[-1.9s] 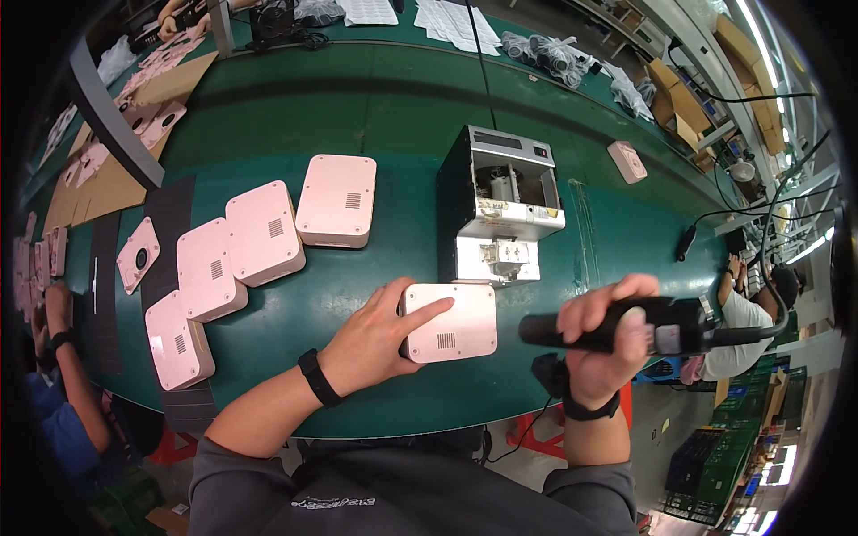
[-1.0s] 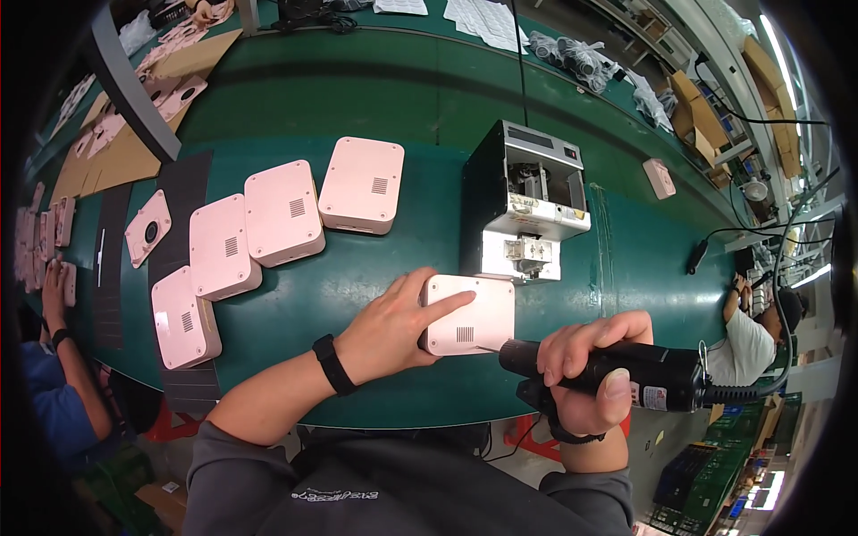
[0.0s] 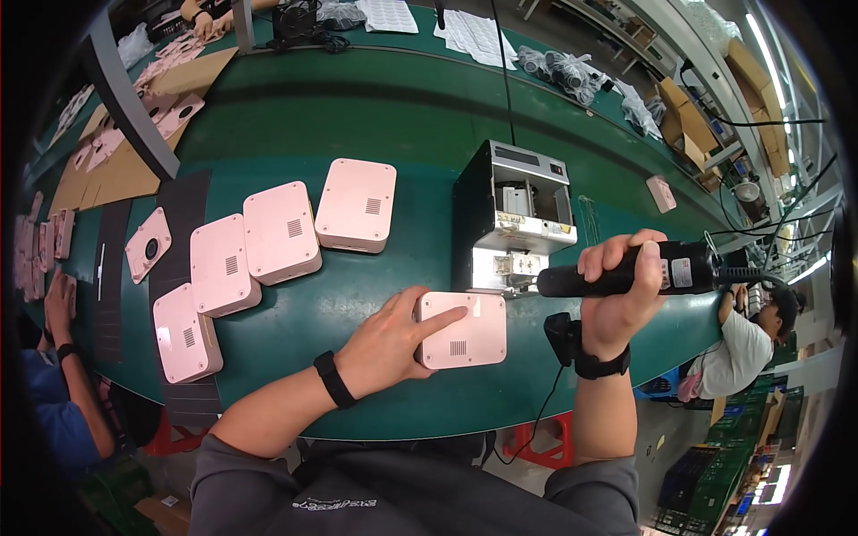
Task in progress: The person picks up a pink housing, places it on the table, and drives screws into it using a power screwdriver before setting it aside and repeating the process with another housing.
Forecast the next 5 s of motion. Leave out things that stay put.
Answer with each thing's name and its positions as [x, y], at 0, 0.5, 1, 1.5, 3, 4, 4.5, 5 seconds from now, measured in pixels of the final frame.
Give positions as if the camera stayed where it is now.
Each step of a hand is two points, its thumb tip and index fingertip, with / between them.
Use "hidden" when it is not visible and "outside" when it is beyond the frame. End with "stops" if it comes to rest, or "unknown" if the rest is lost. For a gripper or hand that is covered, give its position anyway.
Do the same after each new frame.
black power screwdriver: [623, 272] [573, 398] [511, 393] [516, 382] [615, 366] [632, 285] [616, 307] [636, 296]
pink housing: [461, 330] [460, 327] [449, 329] [449, 333] [494, 117] stops
pink housing: [355, 204] [355, 204] [355, 204] [355, 204] [384, 299] [468, 344] [468, 346] [476, 340]
left hand: [429, 364]/[463, 312] [432, 363]/[467, 308] [434, 365]/[466, 310] [432, 368]/[462, 313] [404, 331]/[426, 274] [442, 378]/[470, 321] [440, 379]/[470, 323] [444, 376]/[478, 315]
right hand: [655, 249]/[641, 235] [588, 424]/[579, 355] [508, 424]/[528, 357] [559, 388]/[542, 334] [610, 350]/[620, 343] [633, 255]/[628, 244] [614, 287]/[609, 280] [635, 272]/[630, 264]

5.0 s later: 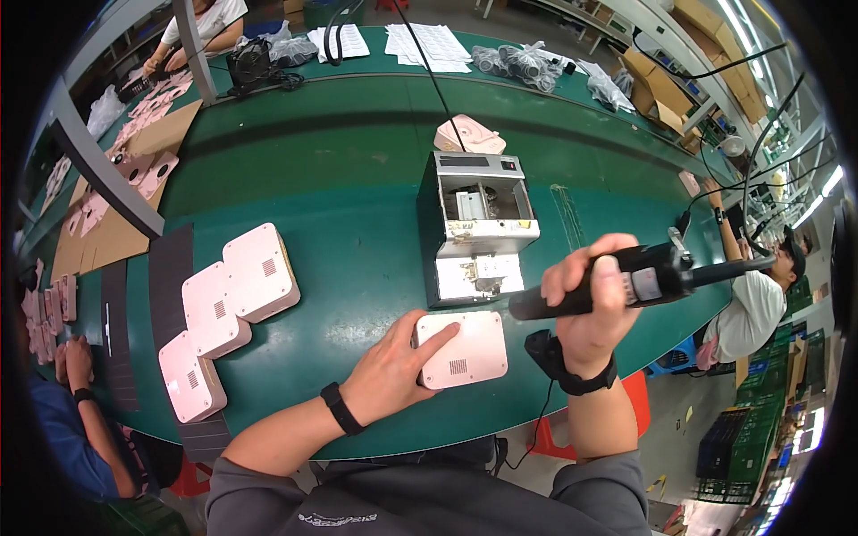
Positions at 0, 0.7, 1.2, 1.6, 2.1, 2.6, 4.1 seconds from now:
black power screwdriver: [603, 284] [569, 273] [572, 272] [578, 255] [518, 288] [559, 278] [584, 324]
pink housing: [461, 348] [468, 344] [464, 344] [463, 345] [457, 343] [451, 347] [434, 343]
left hand: [434, 387]/[456, 325] [445, 382]/[466, 319] [445, 381]/[466, 320] [446, 381]/[467, 320] [445, 379]/[466, 323] [436, 383]/[456, 323] [417, 380]/[435, 317]
right hand: [597, 258]/[592, 251] [568, 249]/[561, 240] [568, 245]/[564, 237] [576, 228]/[571, 218] [487, 282]/[496, 257] [547, 255]/[545, 239] [592, 307]/[584, 290]

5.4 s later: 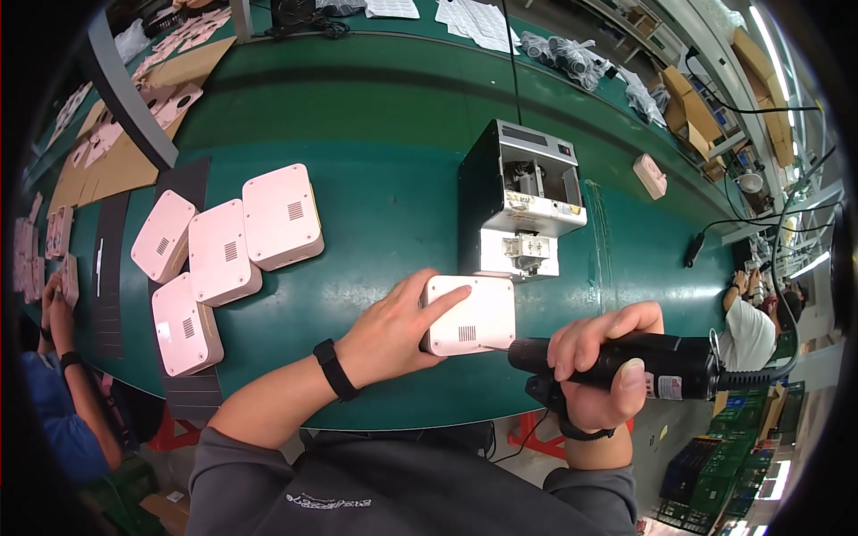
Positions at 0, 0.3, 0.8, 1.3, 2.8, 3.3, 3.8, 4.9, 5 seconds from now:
black power screwdriver: [619, 363] [603, 366] [656, 289] [619, 379] [629, 348] [627, 349] [627, 324] [624, 282] [624, 284]
pink housing: [468, 315] [469, 315] [484, 316] [469, 320] [437, 249] [502, 80] stops
pink housing: [283, 216] [283, 216] [283, 216] [283, 216] [283, 216] [283, 211] [446, 335] [471, 329] [471, 330]
left hand: [438, 354]/[467, 288] [438, 353]/[469, 289] [436, 357]/[469, 294] [442, 353]/[474, 291] [355, 251]/[414, 263] [328, 246]/[304, 189] [411, 382]/[462, 358] [428, 368]/[469, 316] [428, 368]/[469, 317]
right hand: [633, 364]/[619, 326] [609, 372]/[598, 336] [678, 270]/[664, 250] [650, 381]/[631, 324] [638, 328]/[637, 326] [624, 333]/[627, 327] [621, 304]/[624, 298] [624, 262]/[616, 254] [628, 264]/[618, 258]

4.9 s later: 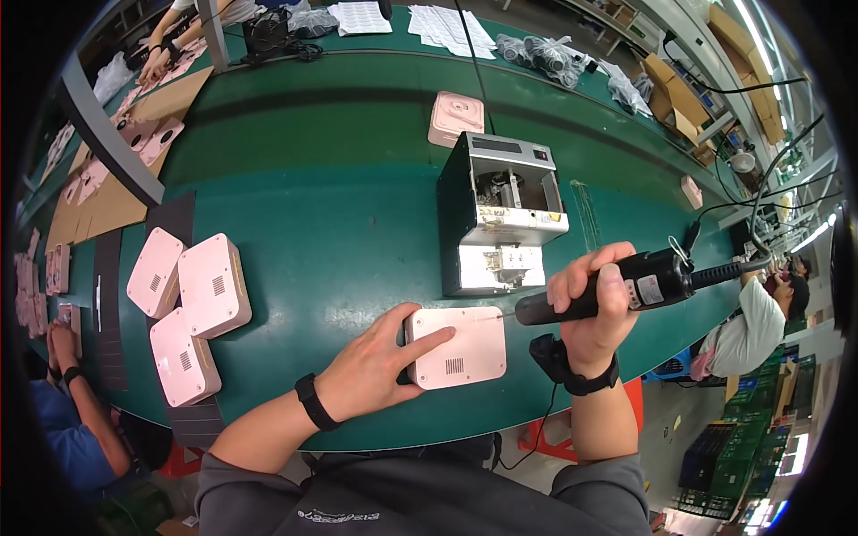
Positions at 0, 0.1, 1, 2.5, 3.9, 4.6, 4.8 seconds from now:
black power screwdriver: [606, 288] [607, 290] [623, 269] [619, 281] [624, 243] [613, 343] [609, 345]
pink housing: [456, 347] [456, 347] [485, 339] [503, 336] [459, 339] [457, 337] [454, 334]
left hand: [419, 386]/[454, 334] [420, 387]/[454, 334] [452, 373]/[482, 320] [467, 373]/[498, 318] [423, 372]/[448, 317] stops
right hand: [605, 268]/[596, 259] [609, 270]/[600, 262] [628, 237]/[615, 227] [626, 254]/[609, 240] [628, 216]/[615, 209] [616, 332]/[605, 312] [615, 336]/[604, 317]

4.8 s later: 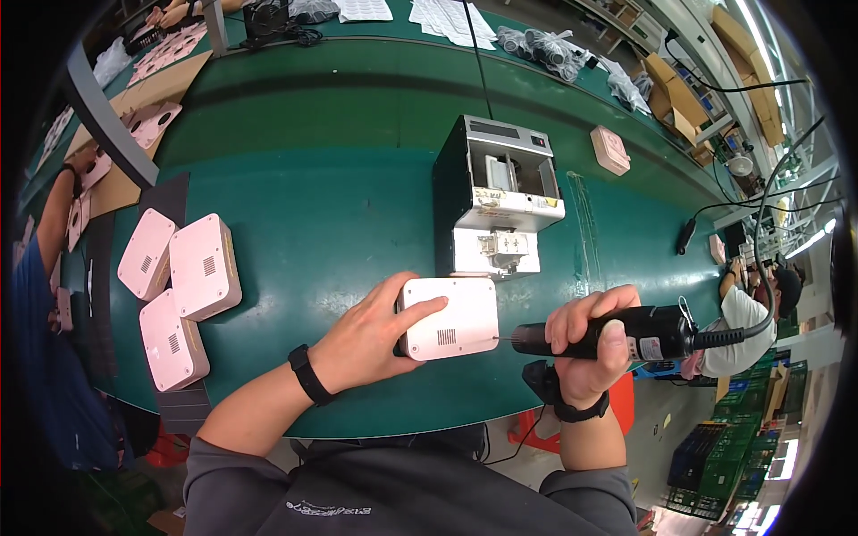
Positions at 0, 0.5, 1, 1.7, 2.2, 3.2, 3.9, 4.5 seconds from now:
black power screwdriver: [606, 334] [624, 238] [603, 361] [607, 344] [612, 295] [554, 368] [608, 326] [622, 324]
pink housing: [448, 318] [450, 321] [446, 320] [450, 321] [447, 321] [439, 331] [360, 223] [501, 109]
left hand: [417, 359]/[446, 303] [420, 360]/[447, 304] [420, 360]/[447, 303] [421, 360]/[449, 304] [422, 358]/[447, 301] [420, 365]/[439, 309] [330, 227]/[368, 238] [221, 375]/[175, 343]
right hand: [612, 324]/[601, 305] [636, 208]/[624, 198] [619, 359]/[600, 321] [613, 334]/[603, 300] [627, 263]/[610, 248] [596, 377]/[573, 319] [621, 304]/[617, 300] [633, 302]/[626, 298]

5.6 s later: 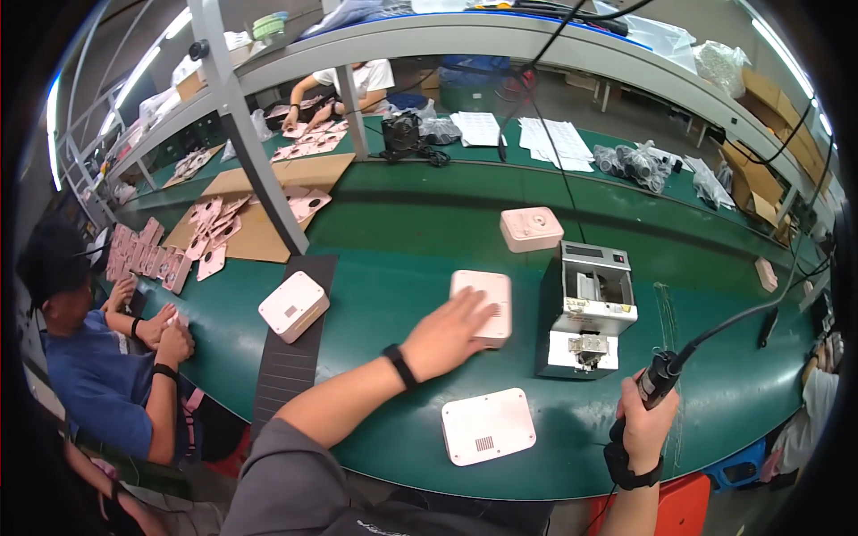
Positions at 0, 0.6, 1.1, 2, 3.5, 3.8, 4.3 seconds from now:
black power screwdriver: [648, 390] [685, 440] [678, 440] [679, 430] [679, 341] [674, 362] [670, 363]
pink housing: [480, 307] [522, 313] stops
pink housing: [489, 426] [489, 426] [489, 426] [489, 426] [544, 419] stops
pink housing: [294, 306] [325, 307] [417, 304] [464, 309] stops
left hand: [478, 346]/[489, 306] [320, 304]/[301, 288] [407, 293]/[383, 285] [400, 360]/[392, 303] [509, 450]/[543, 399] stops
right hand: [637, 380]/[643, 378] [694, 422]/[695, 416] [677, 423]/[683, 416] [688, 412]/[688, 409] [682, 308]/[671, 309] [679, 337]/[670, 335] [673, 342]/[663, 340]

